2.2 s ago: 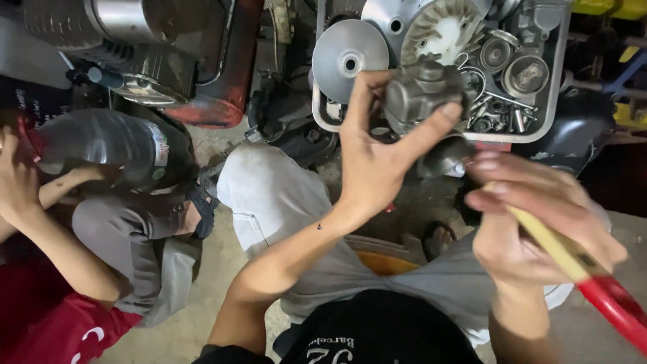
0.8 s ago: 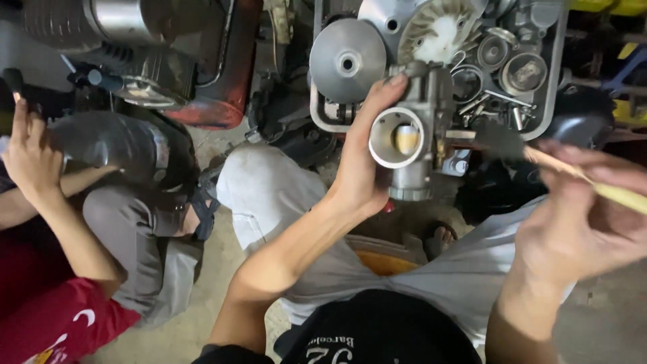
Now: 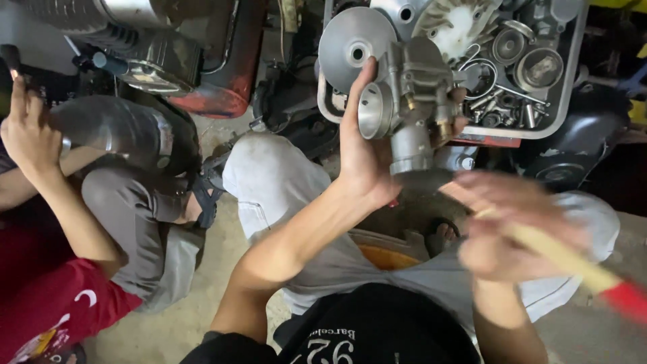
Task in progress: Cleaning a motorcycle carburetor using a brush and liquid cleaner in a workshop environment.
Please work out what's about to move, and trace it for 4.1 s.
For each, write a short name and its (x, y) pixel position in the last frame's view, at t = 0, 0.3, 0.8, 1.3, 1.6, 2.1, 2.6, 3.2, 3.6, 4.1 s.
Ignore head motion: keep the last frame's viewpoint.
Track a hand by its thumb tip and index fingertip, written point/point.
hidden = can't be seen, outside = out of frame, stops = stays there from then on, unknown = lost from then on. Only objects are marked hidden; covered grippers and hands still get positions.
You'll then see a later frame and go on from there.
grey metal carburetor: (412, 106) (406, 103) (413, 114) (413, 123) (420, 128) (420, 139) (431, 157) (432, 147) (417, 134) (426, 110)
wooden paintbrush with red-tipped handle: (531, 239) (529, 273) (505, 255) (525, 257) (444, 280) (548, 221) (599, 196) (587, 219) (602, 226) (469, 167)
left hand: (367, 65)/(430, 61) (360, 72)/(406, 61) (371, 89)/(392, 68) (366, 96)/(390, 74) (383, 109)/(404, 84) (389, 101)/(425, 91) (415, 113)/(462, 92) (417, 104)/(452, 89) (400, 111)/(417, 80) (427, 89)/(412, 65)
right hand: (471, 237)/(497, 221) (475, 240)/(532, 239) (447, 240)/(469, 223) (458, 238)/(490, 224) (391, 266)/(399, 254) (504, 225)/(518, 193) (567, 196)/(573, 169) (539, 188)/(539, 190) (567, 213)/(578, 202) (401, 171)/(440, 173)

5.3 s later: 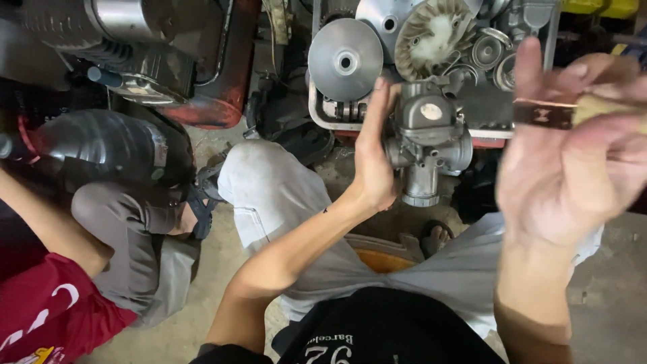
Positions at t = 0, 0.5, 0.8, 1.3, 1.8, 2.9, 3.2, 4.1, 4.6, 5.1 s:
grey metal carburetor: (427, 140) (414, 136) (417, 129) (415, 129) (402, 120) (405, 121) (396, 120) (398, 119) (397, 115) (411, 117)
wooden paintbrush with red-tipped handle: (586, 113) (495, 220) (471, 265) (500, 245) (439, 258) (499, 229) (540, 219) (494, 245) (481, 248) (441, 252)
left hand: (371, 94)/(413, 85) (379, 98)/(391, 75) (373, 94)/(386, 68) (360, 86)/(385, 71) (353, 89)/(369, 67) (354, 82)/(384, 66) (343, 85)/(365, 62) (343, 93)/(355, 68) (345, 99)/(349, 69) (367, 100)/(373, 71)
right hand: (602, 116)/(618, 86) (432, 181)/(432, 170) (420, 235)/(417, 219) (444, 226)/(451, 194) (406, 216)/(407, 206) (444, 190)/(452, 183) (468, 189)/(470, 185) (431, 209)/(429, 203) (419, 214)/(422, 207) (405, 209)/(400, 201)

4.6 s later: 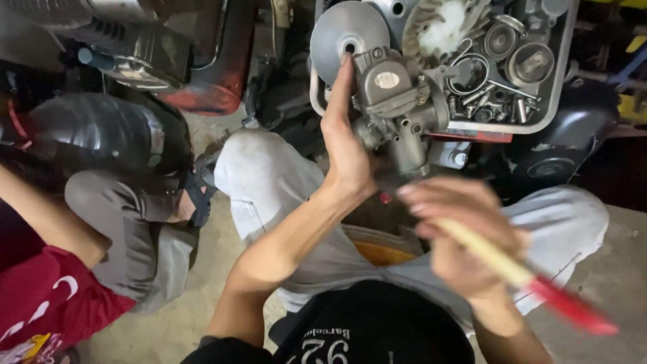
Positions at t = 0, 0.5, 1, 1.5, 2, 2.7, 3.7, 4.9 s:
grey metal carburetor: (400, 109) (416, 112) (421, 114) (422, 118) (420, 121) (401, 116) (410, 124) (432, 154)
wooden paintbrush with red-tipped handle: (485, 251) (443, 253) (436, 243) (434, 247) (476, 252) (471, 242) (573, 175) (583, 214)
left hand: (347, 92)/(352, 60) (370, 94)/(376, 62) (373, 78)/(385, 60) (372, 79)/(387, 61) (370, 77)/(388, 61) (350, 77)/(367, 51) (379, 68)/(403, 63) (393, 93)/(451, 93)
right hand: (421, 213)/(425, 207) (406, 208)/(402, 200) (396, 211)/(399, 200) (398, 212)/(401, 209) (432, 215)/(436, 211) (424, 189)/(426, 190) (527, 154)/(542, 143) (505, 190)/(528, 186)

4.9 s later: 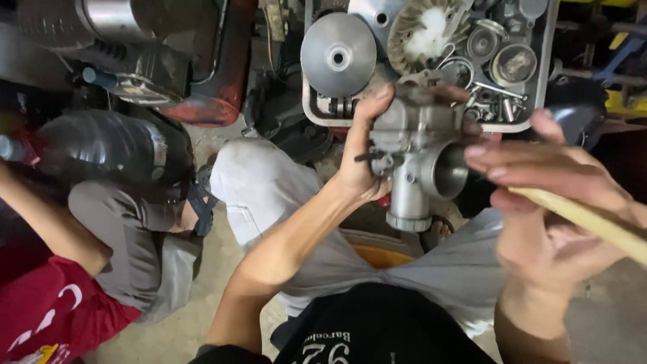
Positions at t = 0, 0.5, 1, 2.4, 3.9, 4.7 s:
grey metal carburetor: (421, 154) (421, 152) (426, 159) (411, 155) (386, 133) (378, 127)
wooden paintbrush with red-tipped handle: (561, 206) (551, 235) (533, 200) (604, 128) (442, 262) (571, 240)
left hand: (380, 96)/(437, 94) (384, 96)/(412, 93) (420, 114)/(466, 82) (361, 107)/(440, 74) (352, 114)/(363, 91) (331, 90)/(367, 74)
right hand: (489, 186)/(509, 181) (514, 200)/(505, 196) (483, 160)/(499, 153) (584, 124)/(595, 110) (399, 220)/(402, 221) (532, 234)/(534, 218)

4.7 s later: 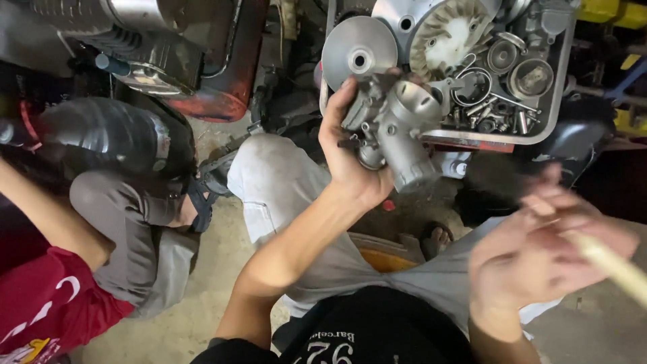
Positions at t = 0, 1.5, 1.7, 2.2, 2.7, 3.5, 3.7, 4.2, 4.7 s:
grey metal carburetor: (396, 126) (439, 168) (440, 175) (450, 195) (450, 198) (451, 181) (451, 176) (455, 179) (456, 174)
wooden paintbrush with red-tipped handle: (588, 247) (593, 280) (600, 227) (629, 228) (588, 199) (585, 183) (566, 233) (619, 169) (593, 222)
left hand: (351, 87)/(389, 73) (405, 118)/(460, 114) (409, 124)/(472, 119) (433, 160)/(508, 137) (452, 207)/(489, 97) (466, 204)/(450, 93) (460, 207)/(445, 100) (461, 205)/(460, 116) (478, 181)/(471, 125)
right hand: (549, 239)/(551, 223) (559, 256)/(558, 238) (556, 212)/(562, 208) (583, 230)/(604, 213) (547, 189)/(559, 178) (540, 170)/(558, 159) (538, 200)/(560, 196) (587, 165)/(615, 157) (582, 211)/(596, 201)

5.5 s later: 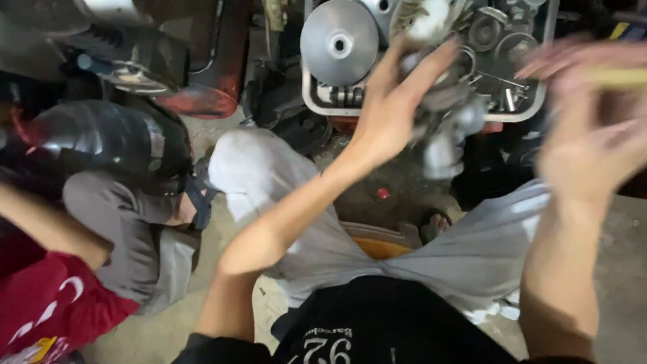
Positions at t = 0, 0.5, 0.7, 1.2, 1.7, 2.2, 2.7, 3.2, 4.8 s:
grey metal carburetor: (443, 106) (455, 78) (453, 93) (454, 98) (450, 102) (457, 103) (450, 110) (449, 105) (436, 95)
wooden paintbrush with red-tipped handle: (602, 79) (623, 97) outside (566, 143) (634, 107) (599, 101) (585, 130) (646, 83) (442, 237)
left hand: (441, 63)/(440, 57) (445, 17)/(465, 8) (443, 34)/(460, 28) (440, 33)/(454, 33) (442, 40)/(453, 28) (453, 45)/(453, 46) (455, 56)/(456, 55) (454, 50)/(450, 47) (403, 42)/(418, 38)
right hand: (567, 75)/(556, 73) (565, 74)/(581, 74) (565, 56)/(582, 51) (499, 132)/(511, 124) (571, 95)/(590, 85) (546, 77)/(549, 78) (519, 106)/(551, 96) (593, 69)/(618, 52) (416, 186)/(408, 192)

